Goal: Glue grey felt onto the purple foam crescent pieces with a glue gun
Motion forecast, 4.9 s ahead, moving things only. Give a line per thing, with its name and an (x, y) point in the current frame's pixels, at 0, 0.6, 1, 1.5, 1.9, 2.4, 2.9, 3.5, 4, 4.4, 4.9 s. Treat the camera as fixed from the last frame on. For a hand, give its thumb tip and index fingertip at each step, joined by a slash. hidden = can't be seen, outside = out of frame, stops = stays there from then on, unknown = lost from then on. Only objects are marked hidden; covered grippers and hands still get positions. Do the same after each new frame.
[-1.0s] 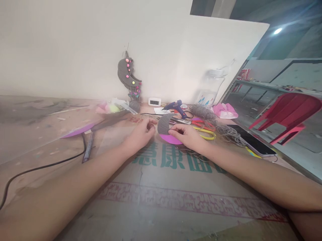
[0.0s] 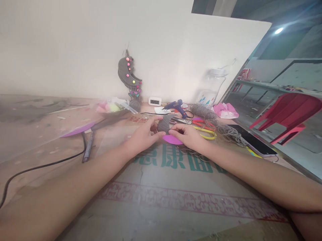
purple foam crescent partly covered in grey: (165, 130) (164, 130) (163, 130) (162, 130) (163, 130) (163, 130) (163, 127) (160, 124) (161, 124) (161, 127) (162, 129)
left hand: (164, 133)/(163, 119) (160, 127)/(158, 132) (158, 124)/(156, 131) (159, 125)/(155, 132) (160, 125)/(155, 133) (160, 126)/(156, 133) (165, 132)/(164, 125) (160, 124)/(159, 125) (158, 123)/(157, 130) (159, 124)/(156, 132) (162, 128)/(161, 131)
right hand: (170, 132)/(171, 136) (172, 127)/(171, 135) (170, 133)/(169, 135) (170, 135)/(170, 138) (170, 134)/(168, 135) (170, 134)/(169, 136) (170, 134)/(170, 134) (171, 127)/(169, 128) (166, 135)/(171, 141) (170, 130)/(169, 133) (170, 133)/(171, 138)

